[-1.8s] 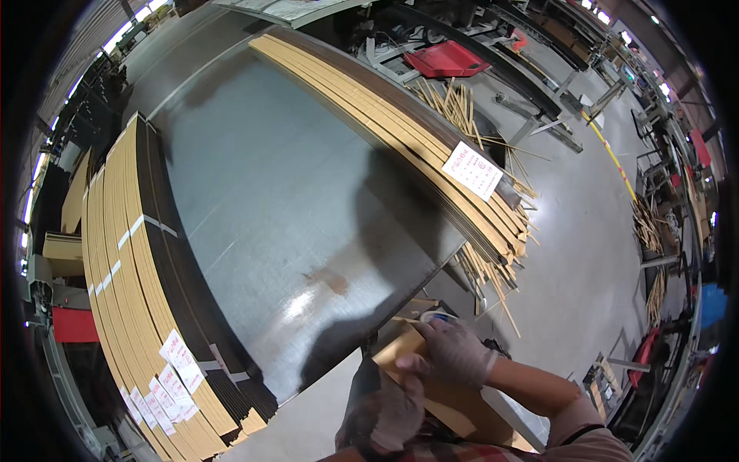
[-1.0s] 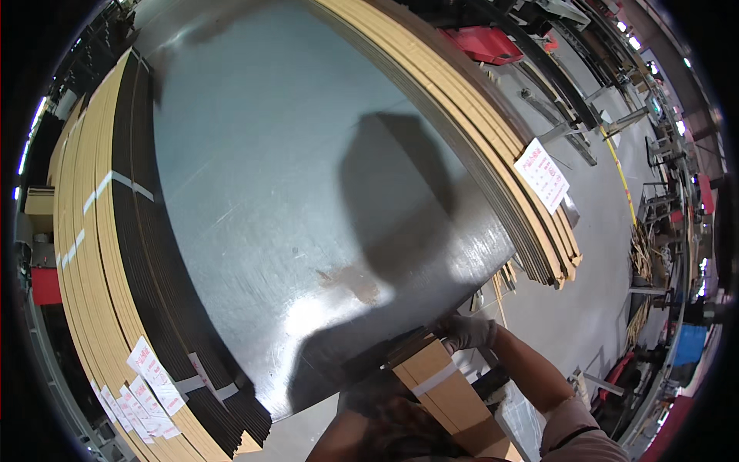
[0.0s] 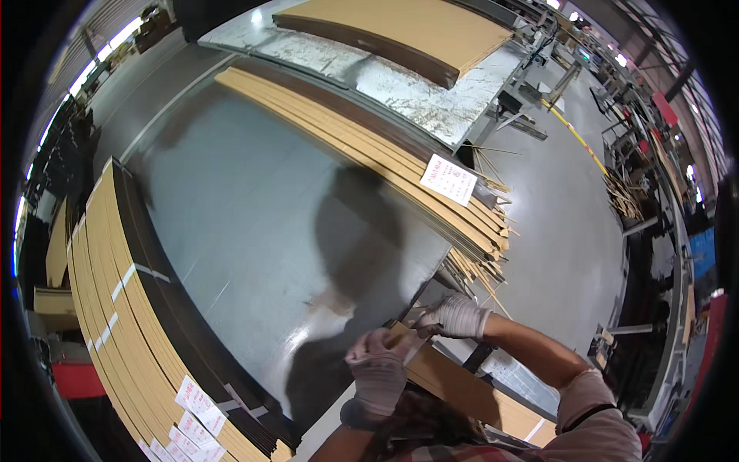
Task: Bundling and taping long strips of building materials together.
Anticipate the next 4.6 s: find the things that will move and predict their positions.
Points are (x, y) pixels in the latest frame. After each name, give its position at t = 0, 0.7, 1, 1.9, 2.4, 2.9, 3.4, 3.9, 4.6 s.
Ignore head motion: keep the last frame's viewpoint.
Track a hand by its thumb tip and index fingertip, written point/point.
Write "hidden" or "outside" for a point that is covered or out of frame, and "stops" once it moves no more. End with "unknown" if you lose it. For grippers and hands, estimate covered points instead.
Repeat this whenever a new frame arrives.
taped bundle of wide tan-faced strips: (473, 393) (500, 455) outside outside (422, 451) outside outside outside outside
left hand: (401, 351)/(408, 339) (347, 420)/(392, 401) (403, 436)/(391, 424) outside/(447, 455) (400, 455)/(392, 442) outside outside outside outside
right hand: (429, 334)/(425, 329) (593, 440)/(596, 438) (607, 452)/(614, 448) outside outside/(413, 461) (631, 435)/(635, 431) (584, 444)/(590, 443) outside/(524, 447) outside

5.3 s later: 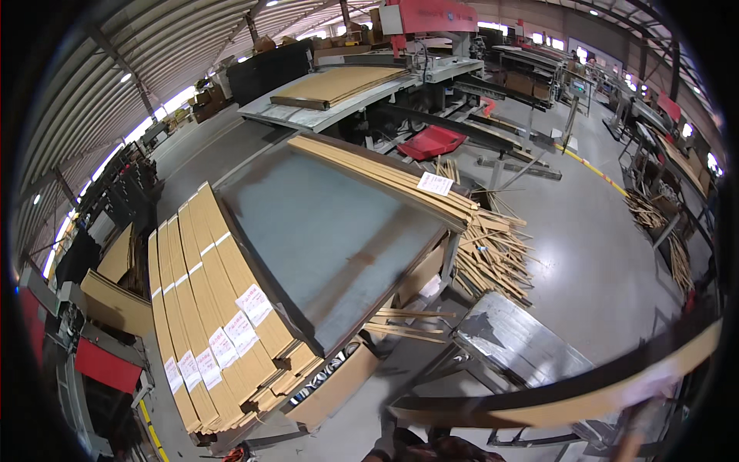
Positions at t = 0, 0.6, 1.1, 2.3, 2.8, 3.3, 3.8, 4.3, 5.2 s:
taped bundle of wide tan-faced strips: (577, 398) (328, 297) (263, 261) stops
bundle of narrow tan-faced strips: (387, 177) (387, 177) (387, 177) (410, 221) (407, 210) (404, 217) (406, 224) (393, 208) (385, 206)
roll of white tape: hidden hidden (500, 203) (485, 271) (472, 265) (487, 274) (486, 272) (467, 254) (490, 280)
left hand: (413, 422)/(407, 419) (404, 368)/(414, 358) (425, 245)/(415, 235) (460, 297)/(435, 295) (432, 281)/(446, 276) (437, 288)/(438, 287) (438, 292)/(419, 288) (437, 289)/(427, 286) (369, 203)/(355, 206)
right hand: (618, 389)/(618, 380) (452, 434)/(444, 429) (479, 197)/(483, 207) (479, 279)/(484, 278) (463, 272)/(463, 278) (463, 287)/(469, 290) (464, 294)/(465, 280) (452, 287)/(450, 269) (472, 317)/(471, 288)

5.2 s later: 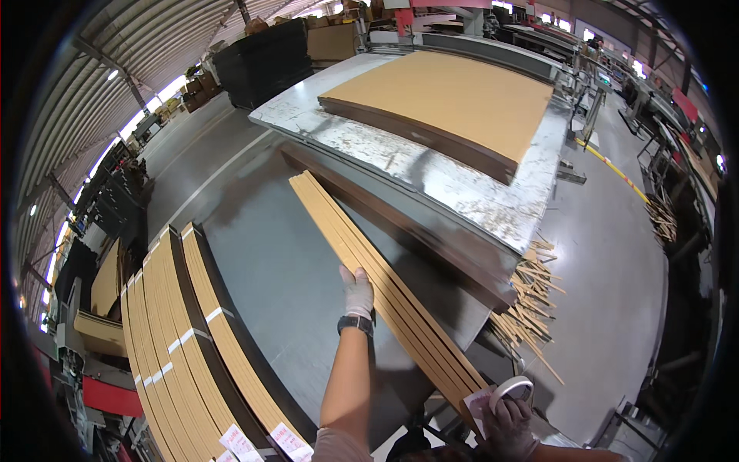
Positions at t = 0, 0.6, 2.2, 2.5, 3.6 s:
bundle of narrow tan-faced strips: (381, 295) (400, 326) (391, 333) (393, 322) (430, 366)
roll of white tape: (512, 395) (518, 367) hidden hidden (483, 370)
left hand: (360, 267)/(342, 264) (452, 395)/(432, 381) (446, 439)/(447, 436) (455, 412)/(466, 407) (466, 434)/(457, 414)
right hand: (481, 437)/(487, 406) (486, 401)/(498, 377) (495, 414)/(489, 406) (476, 423)/(495, 408) (467, 388)/(468, 374)

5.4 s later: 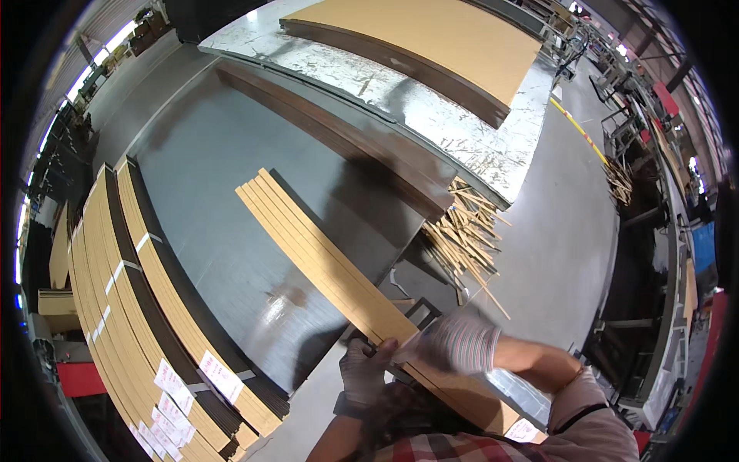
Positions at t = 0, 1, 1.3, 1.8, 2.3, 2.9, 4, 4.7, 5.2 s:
bundle of narrow tan-faced strips: (369, 312) (438, 380) (454, 387) (423, 378) (464, 400) (491, 399) outside outside outside
roll of white tape: hidden (431, 386) (402, 395) (364, 404) (475, 295) (358, 226) stops
left hand: (392, 341)/(379, 341) (417, 412)/(404, 415) (403, 367)/(408, 363) (328, 384)/(362, 388) (403, 355)/(394, 341) (415, 362)/(429, 355) outside outside (332, 451)/(330, 439)
right hand: (430, 364)/(417, 354) (442, 408)/(428, 397) (430, 352)/(432, 340) (404, 386)/(417, 366) (450, 331)/(453, 324) (570, 431)/(578, 433) outside outside outside/(619, 455)

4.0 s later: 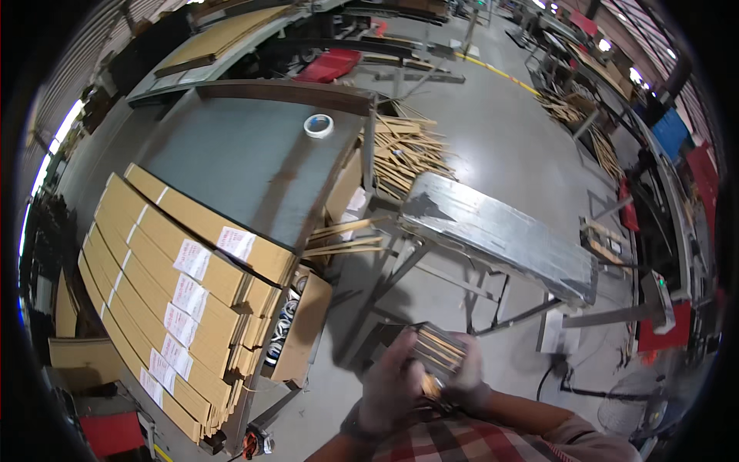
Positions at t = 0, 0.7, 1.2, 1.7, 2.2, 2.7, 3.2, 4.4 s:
bundle of narrow tan-faced strips: (436, 352) (431, 369) (517, 321) (443, 212) (435, 204) (456, 214) (506, 229) (433, 211)
left hand: (429, 378)/(430, 338) (406, 383)/(387, 351) (356, 352)/(349, 336) (301, 169)/(298, 171) (351, 208)/(352, 190) (352, 209)/(348, 194) (362, 197)/(355, 196) (309, 191)/(300, 190)
right hand: (430, 393)/(439, 355) (417, 347)/(395, 352) (666, 279)/(654, 269) (570, 251)/(575, 248) (366, 213)/(379, 198) (378, 210)/(383, 203) (363, 198)/(371, 198) (349, 214)/(350, 206)

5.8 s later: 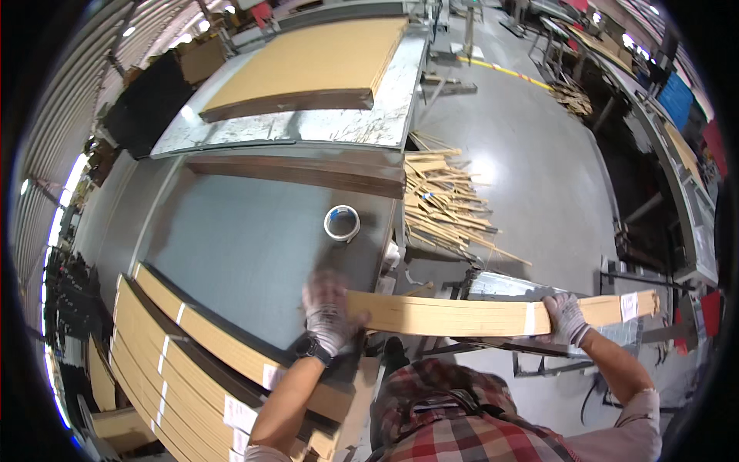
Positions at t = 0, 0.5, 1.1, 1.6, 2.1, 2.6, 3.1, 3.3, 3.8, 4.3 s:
bundle of narrow tan-faced strips: (497, 316) (415, 431) hidden hidden outside hidden hidden hidden hidden hidden
left hand: (365, 326)/(349, 293) outside/(344, 452) outside unknown
right hand: (536, 342)/(545, 305) (522, 438)/(534, 406) outside outside outside outside unknown

